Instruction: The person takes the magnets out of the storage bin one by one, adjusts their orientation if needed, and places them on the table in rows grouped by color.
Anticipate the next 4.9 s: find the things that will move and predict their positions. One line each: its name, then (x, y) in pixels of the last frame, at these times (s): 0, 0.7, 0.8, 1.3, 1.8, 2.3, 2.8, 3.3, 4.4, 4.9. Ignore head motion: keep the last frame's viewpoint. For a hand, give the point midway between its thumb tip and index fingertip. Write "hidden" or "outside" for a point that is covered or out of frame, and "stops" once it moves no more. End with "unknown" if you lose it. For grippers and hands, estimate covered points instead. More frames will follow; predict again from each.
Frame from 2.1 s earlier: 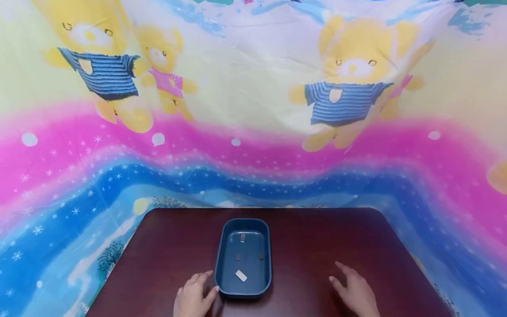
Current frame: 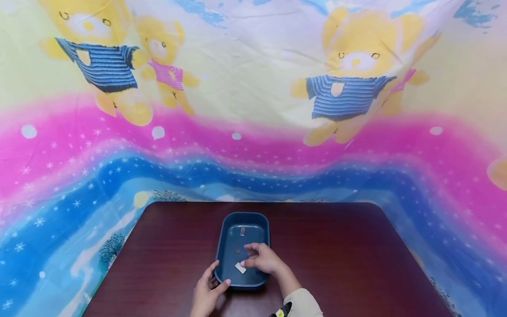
silver rectangular magnet: (240, 268) (240, 266) (240, 267) (240, 269) (238, 274) (237, 271) (234, 275) (231, 276) (235, 267) (238, 267)
right hand: (244, 257) (244, 270) (244, 271) (245, 273) (245, 278) (242, 275) (238, 274) (236, 280) (237, 271) (241, 271)

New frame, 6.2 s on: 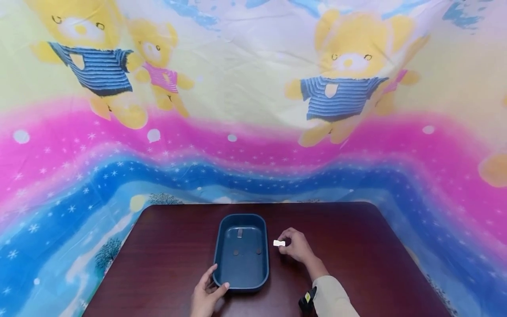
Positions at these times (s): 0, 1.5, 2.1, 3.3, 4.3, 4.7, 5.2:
right hand: (282, 246) (284, 242) (286, 239) (258, 229) (243, 235) (239, 237) (239, 240)

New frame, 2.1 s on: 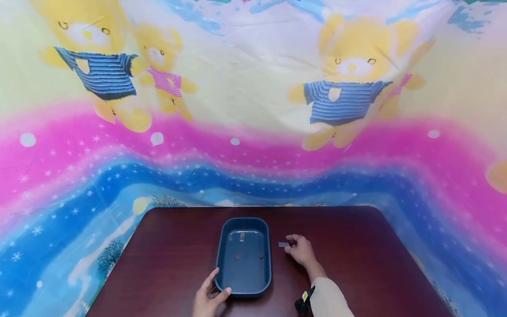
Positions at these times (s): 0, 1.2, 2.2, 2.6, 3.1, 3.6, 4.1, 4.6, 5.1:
right hand: (289, 243) (261, 233) (245, 238) (241, 241) (241, 244) (242, 244) (241, 248) (245, 248) (241, 245)

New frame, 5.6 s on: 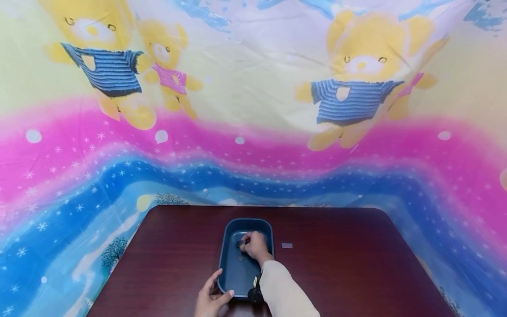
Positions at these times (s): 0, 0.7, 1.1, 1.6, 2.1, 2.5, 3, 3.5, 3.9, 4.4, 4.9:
pinkish shiny rectangular magnet: (241, 243) (243, 241) (247, 241) (258, 242) (273, 241) (286, 243) (305, 243) (313, 245) (315, 248) stops
right hand: (244, 246) (246, 245) (251, 243) (262, 244) (278, 244) (291, 246) (309, 246) (317, 249) (320, 251) (323, 250) (324, 249)

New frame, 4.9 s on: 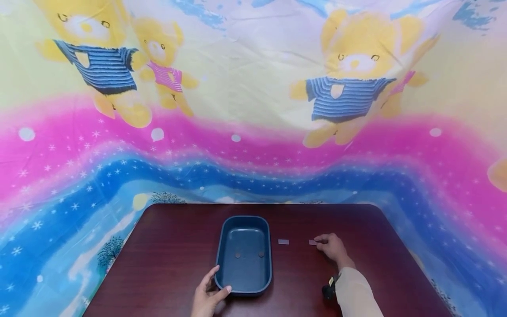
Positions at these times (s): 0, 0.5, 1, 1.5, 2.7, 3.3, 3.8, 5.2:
right hand: (319, 244) (321, 246) (319, 240) (309, 246) (271, 246) (246, 249) (238, 253) (239, 260)

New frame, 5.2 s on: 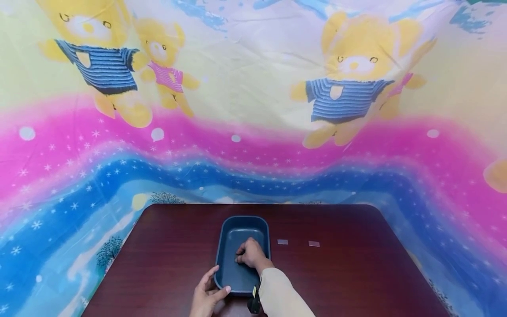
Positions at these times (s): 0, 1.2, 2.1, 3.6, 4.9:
small round dark magnet: (237, 257) (240, 252) (266, 248) (286, 270) (285, 273)
right hand: (239, 260) (242, 255) (268, 249) (288, 273) (279, 259)

